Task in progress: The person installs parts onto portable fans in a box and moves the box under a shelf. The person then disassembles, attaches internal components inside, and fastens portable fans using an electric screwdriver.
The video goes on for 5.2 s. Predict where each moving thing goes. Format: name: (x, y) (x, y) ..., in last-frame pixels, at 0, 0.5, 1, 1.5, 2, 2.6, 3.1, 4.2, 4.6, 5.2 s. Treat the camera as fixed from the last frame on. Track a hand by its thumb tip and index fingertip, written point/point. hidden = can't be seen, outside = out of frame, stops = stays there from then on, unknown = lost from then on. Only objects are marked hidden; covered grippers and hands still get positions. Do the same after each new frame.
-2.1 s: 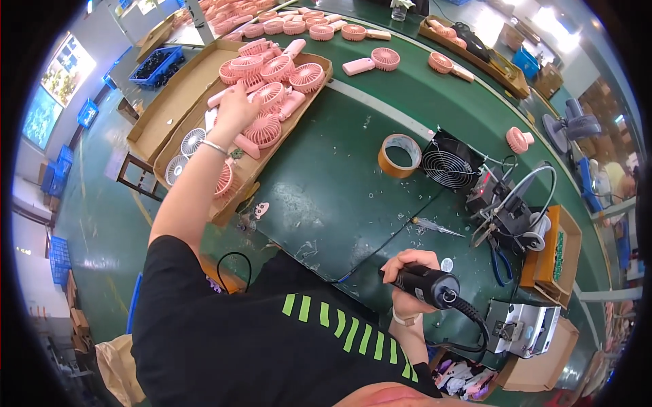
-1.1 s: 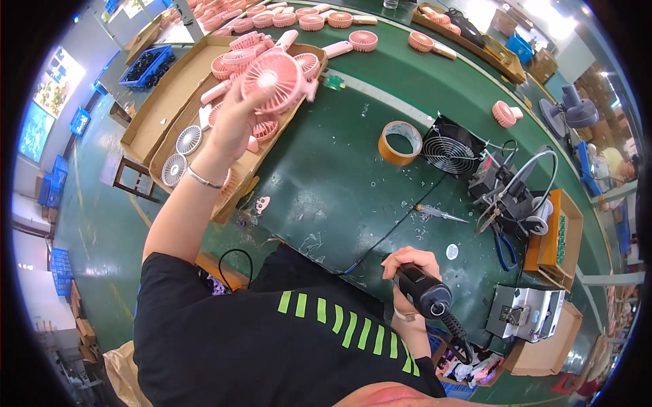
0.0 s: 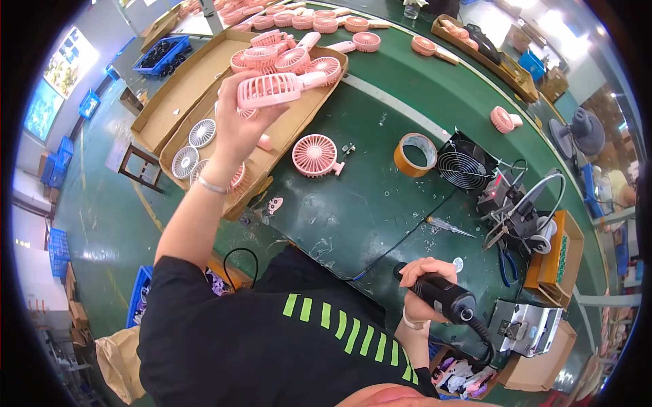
black electric screwdriver: (438, 293) (433, 299) (433, 291) (437, 279) (466, 311) (462, 324) (477, 336) (483, 302) stops
pink portable fan: (277, 90) (379, 214) (378, 169) (386, 193) (399, 235) (406, 248) (409, 249) (414, 249) (411, 249) (394, 246)
left hand: (289, 110)/(261, 80) (383, 243)/(380, 181) (372, 207)/(379, 195) (384, 237)/(389, 206) (390, 270)/(405, 262) (400, 284)/(404, 277) (405, 288)/(411, 278) (402, 266)/(412, 266) (400, 261)/(407, 246) (396, 264)/(397, 259)
right hand: (431, 286)/(426, 267) (411, 286)/(418, 271) (423, 293)/(412, 260) (446, 285)/(421, 250) (478, 372)/(491, 314) (470, 379)/(472, 320) (474, 395)/(495, 333) (495, 320)/(482, 306) (392, 276)/(417, 266) (381, 277)/(401, 268)

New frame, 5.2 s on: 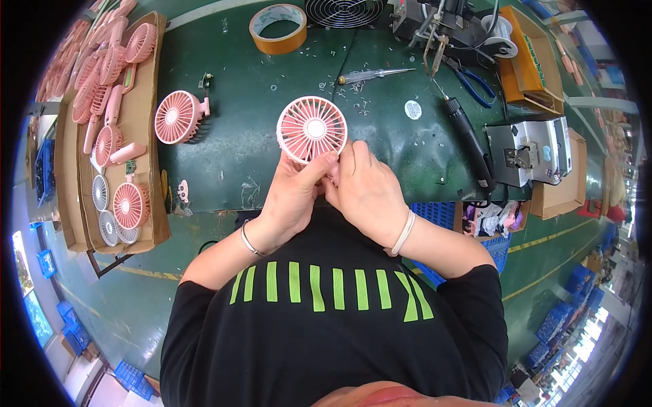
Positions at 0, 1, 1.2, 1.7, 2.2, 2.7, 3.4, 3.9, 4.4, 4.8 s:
pink portable fan: (314, 140) (338, 165) (353, 172) (354, 167) (334, 156) (357, 152) (376, 147) (375, 129) stops
left hand: (333, 156)/(331, 150) (331, 158)/(344, 149) (329, 157)/(358, 172) (318, 147)/(366, 168) (314, 145)/(333, 137) (340, 155)/(345, 133) (360, 156)/(361, 142) (364, 150)/(365, 145) stops
right hand: (331, 179)/(345, 156) (376, 160)/(364, 152) (388, 155)/(367, 145) (409, 146)/(400, 137) (425, 64)/(424, 64) (423, 68)/(419, 65) (398, 164)/(408, 158) (380, 150)/(388, 140) (378, 153)/(384, 146) (380, 149)/(384, 145)

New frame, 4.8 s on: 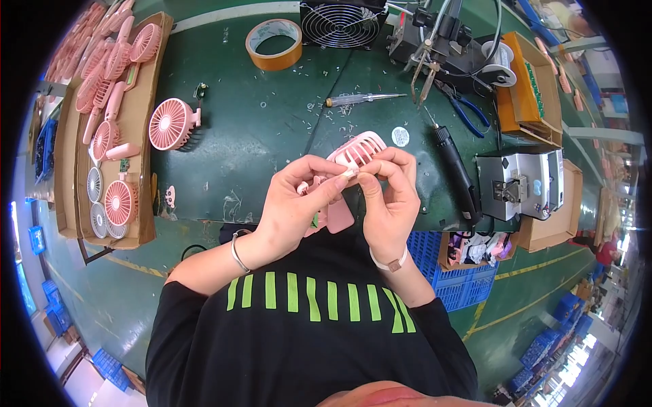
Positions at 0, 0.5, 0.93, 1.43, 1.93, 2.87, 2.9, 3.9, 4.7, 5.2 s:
pink portable fan: (352, 157) (353, 157) (354, 158) (355, 159) (354, 161) (353, 172) (350, 171) (281, 143) (287, 151) (292, 153)
left hand: (341, 181)/(344, 175) (344, 180)/(345, 176) (344, 184)/(347, 179) (343, 184)/(346, 179) (338, 180)/(342, 178) (278, 187)/(309, 210) (282, 190)/(305, 202) (274, 167)/(305, 168) (281, 166)/(312, 170) (281, 164)/(312, 169)
right hand: (359, 175)/(363, 172) (359, 176)/(364, 175) (357, 182)/(364, 175) (356, 184)/(363, 173) (357, 187)/(357, 179) (366, 194)/(386, 108) (364, 192)/(381, 105) (314, 199)/(294, 181) (316, 185)/(303, 169) (312, 204)/(297, 184)

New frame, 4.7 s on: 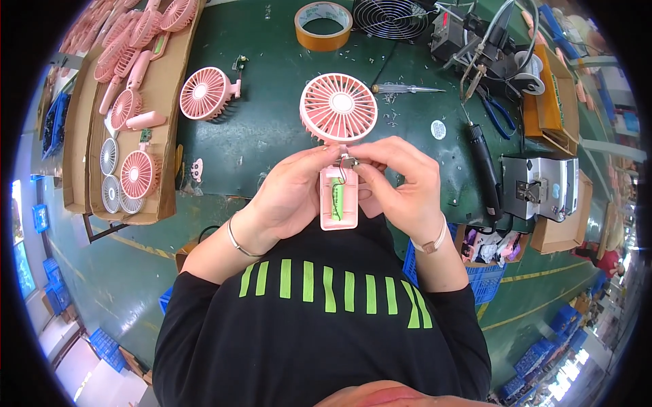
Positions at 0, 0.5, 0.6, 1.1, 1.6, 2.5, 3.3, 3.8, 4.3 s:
pink portable fan: (338, 129) (344, 132) (343, 131) (345, 123) (350, 125) (306, 100) (307, 109) (313, 111) (352, 121)
pink fan handle cover: hidden hidden hidden hidden hidden (361, 177) (335, 154) (331, 167) (354, 177)
left hand: (330, 144)/(360, 152) (332, 142)/(362, 150) (331, 141)/(362, 148) (342, 144)/(369, 142) (355, 150)/(373, 145) (312, 117)/(333, 107) (335, 137)/(334, 115) (333, 145)/(337, 119) (365, 162)/(370, 127)
right hand: (365, 166)/(356, 149) (359, 185)/(348, 164) (358, 186)/(348, 163) (366, 171)/(371, 157) (370, 172)/(371, 163) (371, 194)/(380, 163) (335, 174)/(350, 133) (355, 191)/(362, 158) (504, 210)/(483, 192)

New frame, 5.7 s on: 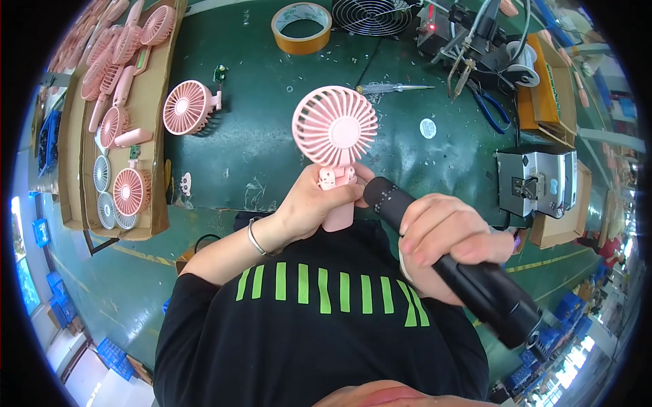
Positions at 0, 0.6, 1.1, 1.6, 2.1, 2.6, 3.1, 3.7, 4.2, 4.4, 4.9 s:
black electric screwdriver: (451, 259) (420, 296) (428, 294) (430, 282) (438, 214) (423, 222) (424, 222) (411, 233) (442, 176) (446, 179) (465, 250)
pink portable fan: (335, 146) (339, 153) (358, 155) (351, 152) (193, 39) outside outside outside outside outside hidden
pink portable fan: (157, 25) (157, 25) (157, 25) (157, 25) (157, 25) (157, 25) (168, 40) (271, 134) (312, 100) (315, 106) (348, 130)
pink fan handle cover: hidden hidden hidden hidden hidden hidden hidden hidden (313, 165) (331, 160) hidden
left hand: (362, 189)/(370, 177) (363, 200)/(372, 182) (370, 196)/(371, 189) (364, 186)/(367, 192) (232, 49)/(231, 55) (141, 24)/(151, 35) (154, 50)/(157, 44) (289, 170)/(258, 130) (317, 151)/(318, 113) (335, 153)/(332, 118) (343, 175)/(362, 160)
right hand: (482, 304)/(465, 255) (408, 325)/(429, 321) (412, 313)/(434, 302) (418, 302)/(435, 291) (444, 273)/(410, 184) (383, 215)/(402, 201) (383, 207)/(408, 200) (375, 219)/(381, 199) (468, 211)/(413, 128) (481, 226)/(416, 132) (495, 275)/(507, 238)

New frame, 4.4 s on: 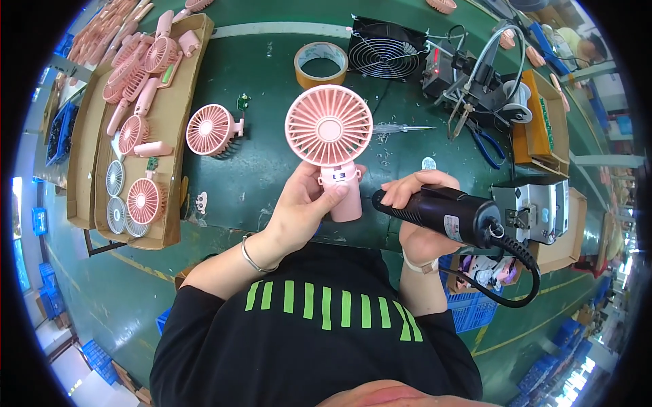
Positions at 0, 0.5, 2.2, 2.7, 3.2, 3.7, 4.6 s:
black electric screwdriver: (443, 213) (458, 270) (478, 198) stops
pink portable fan: (331, 143) (358, 167) (366, 172) (357, 189) (359, 185) (351, 184) (331, 185)
pink fan handle cover: (343, 193) hidden (379, 216) (388, 212) (396, 209) (443, 179) (443, 179)
left hand: (347, 187)/(345, 155) (352, 206)/(369, 194) (363, 188)/(376, 168) (368, 205)/(369, 194) (363, 192)/(369, 188) (351, 184)/(361, 186) (313, 182)/(352, 199)
right hand: (472, 251)/(418, 171) (483, 288)/(492, 257) (458, 208)/(452, 198) (357, 226)/(376, 213) (389, 218)/(407, 194) (385, 209)/(386, 201) (378, 221)/(372, 197)

